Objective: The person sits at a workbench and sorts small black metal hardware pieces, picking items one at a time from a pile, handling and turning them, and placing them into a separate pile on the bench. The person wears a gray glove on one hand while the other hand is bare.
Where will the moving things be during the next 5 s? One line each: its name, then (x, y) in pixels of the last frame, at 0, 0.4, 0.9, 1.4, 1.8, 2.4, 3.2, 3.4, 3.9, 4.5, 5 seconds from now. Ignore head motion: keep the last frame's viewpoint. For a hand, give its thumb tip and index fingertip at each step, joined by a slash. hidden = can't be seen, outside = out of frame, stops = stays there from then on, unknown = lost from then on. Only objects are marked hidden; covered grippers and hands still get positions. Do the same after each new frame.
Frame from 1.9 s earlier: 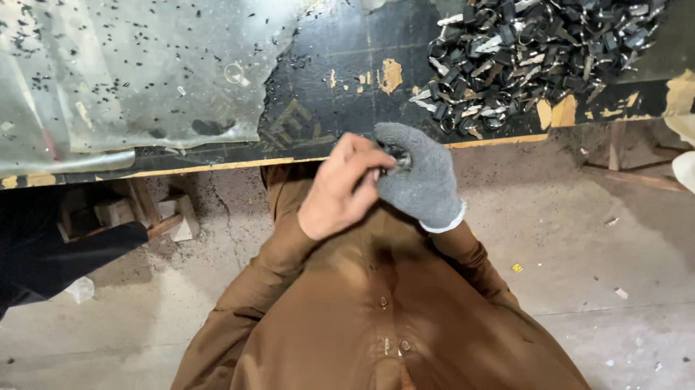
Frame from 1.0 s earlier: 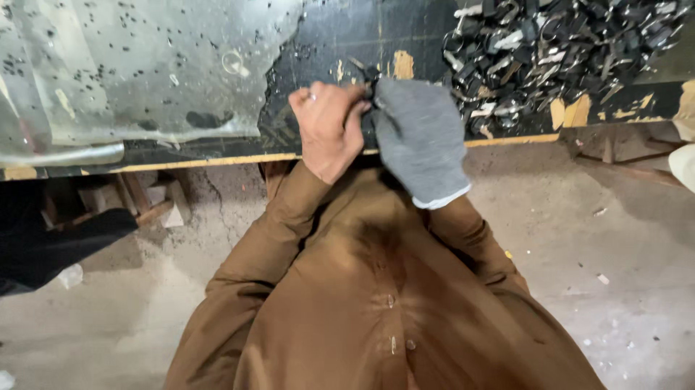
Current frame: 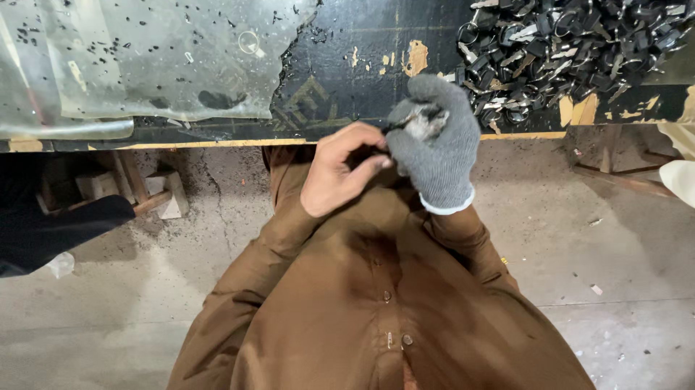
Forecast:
small trimming knife with taped handle: (425, 122) (397, 117) hidden hidden hidden hidden (375, 86) (384, 89) (404, 96) (425, 103) (406, 110)
black-headed keys on a ring: (393, 128) (387, 57) (384, 55) (377, 61) (377, 49) (371, 44) (371, 39) (357, 44) (363, 45) hidden hidden
left hand: (382, 152)/(385, 134) (373, 87)/(373, 70) (354, 93)/(368, 79) (358, 92)/(364, 75) (358, 91)/(360, 80) (346, 84)/(346, 77) (338, 75)/(337, 50) (336, 82)/(334, 52) (343, 101)/(336, 57) outside (366, 114)/(388, 94)
right hand: (399, 121)/(420, 76) (392, 122)/(403, 94) (382, 102)/(382, 73) (381, 100)/(383, 70) (376, 94)/(377, 84) (366, 85)/(371, 80) (366, 100)/(368, 76) (363, 113)/(364, 90) (358, 102)/(354, 77) (394, 125)/(431, 65) (384, 116)/(400, 78)

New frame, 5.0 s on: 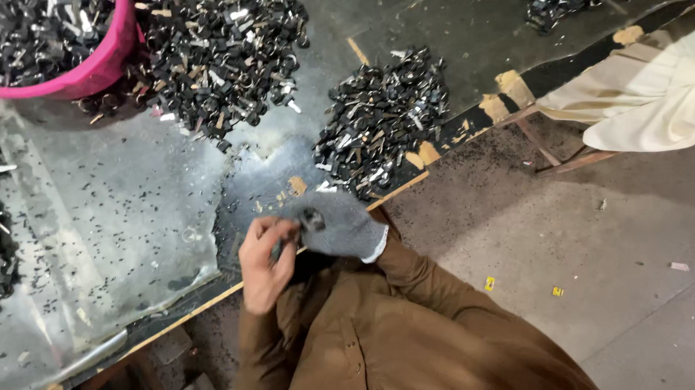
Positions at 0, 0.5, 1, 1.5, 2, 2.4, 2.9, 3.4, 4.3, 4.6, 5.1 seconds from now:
small trimming knife with taped handle: (312, 220) (293, 217) (297, 212) hidden hidden hidden hidden (345, 212) (306, 225) (302, 222) (296, 216)
black-headed keys on a ring: (294, 231) (278, 207) (278, 199) (276, 193) (279, 194) (279, 199) (269, 209) hidden hidden hidden hidden
left hand: (287, 238)/(292, 218) (282, 226)/(281, 215) (284, 220)/(274, 210) (278, 217)/(273, 204) (289, 230)/(262, 209) (274, 233)/(266, 216) (283, 242)/(263, 224) (311, 163)/(293, 125) (289, 215)/(280, 207) (288, 227)/(288, 217) (289, 219)/(285, 212)
right hand: (299, 232)/(295, 204) (296, 224)/(293, 203) (295, 216)/(285, 200) (288, 219)/(279, 202) (289, 224)/(282, 208) (286, 230)/(274, 215) (282, 237)/(268, 225) (329, 235)/(335, 192) (306, 228)/(302, 211) (295, 223)/(288, 210) (291, 220)/(288, 212)

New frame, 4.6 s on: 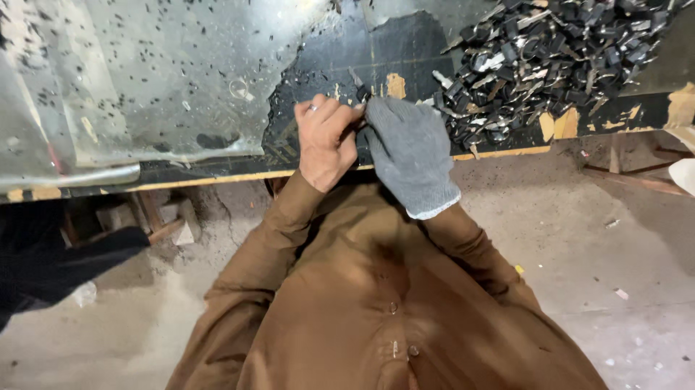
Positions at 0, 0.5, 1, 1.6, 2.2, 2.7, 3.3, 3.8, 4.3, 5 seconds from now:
small trimming knife with taped handle: (380, 133) (377, 123) (374, 112) (378, 135) hidden hidden (402, 227) (387, 183) (385, 133) (380, 130)
black-headed keys on a ring: (362, 94) (361, 87) (361, 79) (356, 79) (341, 88) (344, 89) hidden hidden hidden hidden
black-headed keys on a ring: hidden hidden hidden hidden hidden hidden hidden (373, 177) (372, 97) (367, 101)
left hand: (350, 125)/(359, 114) (358, 117)/(359, 108) (357, 110)/(358, 103) (346, 113)/(322, 75) (327, 124)/(321, 102) (337, 147)/(320, 117) (445, 135)/(479, 88) (354, 179)/(364, 162) (352, 125)/(353, 115) (363, 99)/(382, 78)
right hand: (370, 130)/(371, 112) (367, 125)/(369, 113) (366, 122)/(369, 101) (373, 141)/(373, 112) (357, 149)/(352, 126) (347, 139)/(343, 115) (384, 240)/(391, 206) (364, 183)/(367, 141) (378, 142)/(386, 127) (389, 125)/(395, 104)

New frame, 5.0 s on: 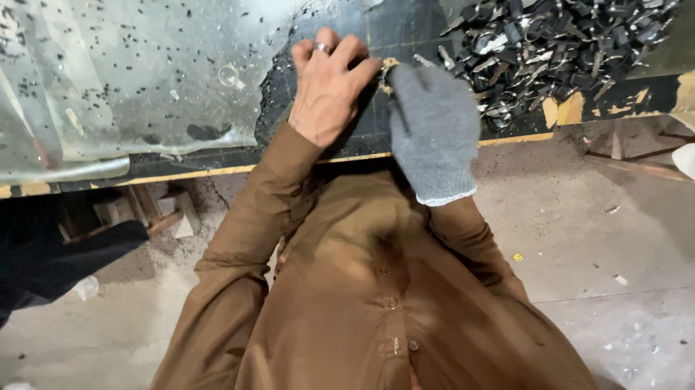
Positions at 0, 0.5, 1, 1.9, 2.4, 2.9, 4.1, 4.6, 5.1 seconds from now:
small trimming knife with taped handle: (377, 118) (373, 115) (372, 115) (371, 114) hidden hidden (412, 91) (391, 101) (379, 105)
black-headed keys on a ring: (364, 88) (361, 91) (348, 81) (347, 83) (350, 64) (348, 63) hidden hidden hidden
black-headed keys on a ring: hidden hidden hidden hidden hidden hidden hidden (365, 182) (356, 193)
left hand: (359, 85)/(379, 62) (343, 111)/(351, 95) (340, 106)/(341, 88) (338, 110)/(333, 93) (335, 103)/(339, 87) (337, 110)/(325, 79) (294, 36)/outside (366, 177)/(358, 168) (380, 205)/(362, 167)
right hand: (386, 112)/(392, 90) (365, 122)/(373, 98) (360, 116)/(358, 92) (361, 115)/(363, 90) (351, 107)/(353, 92) (349, 116)/(347, 93) (406, 116)/(414, 55) (367, 122)/(387, 67) (357, 126)/(376, 68)

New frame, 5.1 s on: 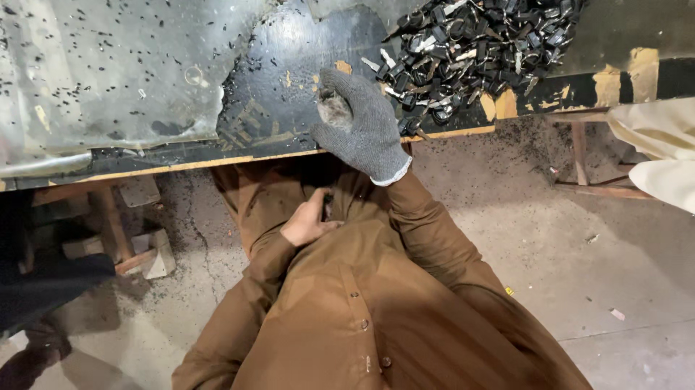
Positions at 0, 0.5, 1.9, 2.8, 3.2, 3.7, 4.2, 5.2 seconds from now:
small trimming knife with taped handle: (335, 109) (330, 108) (381, 110) (365, 148) (361, 158) (376, 99) (359, 92) (343, 112)
black-headed keys on a ring: (327, 209) hidden (350, 85) (340, 150) (333, 159) (339, 98) (325, 75) (319, 92)
left hand: (351, 220)/(333, 184) (334, 197)/(328, 176) (336, 114)/(344, 88) (324, 157)/(330, 144) (326, 166)/(331, 146) (331, 105)/(330, 92) (314, 108)/(321, 82) (320, 114)/(318, 100)
right hand: (316, 129)/(329, 76) (311, 126)/(325, 70) (360, 112)/(374, 91) (342, 157)/(353, 128) (337, 173)/(346, 126) (348, 108)/(371, 54) (347, 100)/(358, 48) (338, 118)/(337, 90)

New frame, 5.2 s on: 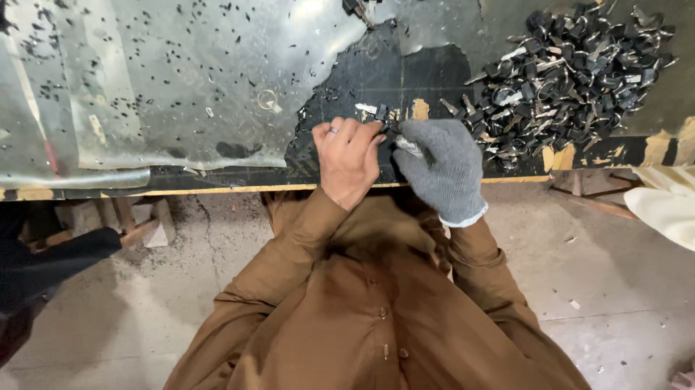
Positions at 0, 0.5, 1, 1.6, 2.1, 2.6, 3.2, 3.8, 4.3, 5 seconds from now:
small trimming knife with taped handle: (408, 145) hidden hidden hidden (466, 164) (421, 196) (402, 140) (403, 138) (423, 163) (403, 144)
black-headed keys on a ring: (381, 116) (377, 95) (381, 95) (375, 104) hidden hidden hidden hidden hidden hidden
black-headed keys on a ring: hidden hidden hidden hidden hidden (407, 199) (375, 108) (379, 108) (381, 107) (384, 105)
left hand: (377, 137)/(380, 124) (368, 128)/(377, 117) (363, 134)/(356, 99) (357, 149)/(357, 121) (436, 113)/(447, 47) (380, 200)/(402, 189) (366, 138)/(374, 127) (372, 131)/(375, 122) (363, 163)/(376, 137) (376, 127)/(379, 111)
right hand: (400, 148)/(408, 124) (385, 134)/(388, 118) (383, 142)/(383, 120) (378, 155)/(374, 134) (433, 171)/(472, 138) (397, 195)/(411, 166) (398, 150)/(403, 124) (391, 142)/(396, 118) (397, 167)/(420, 123) (399, 145)/(414, 124)

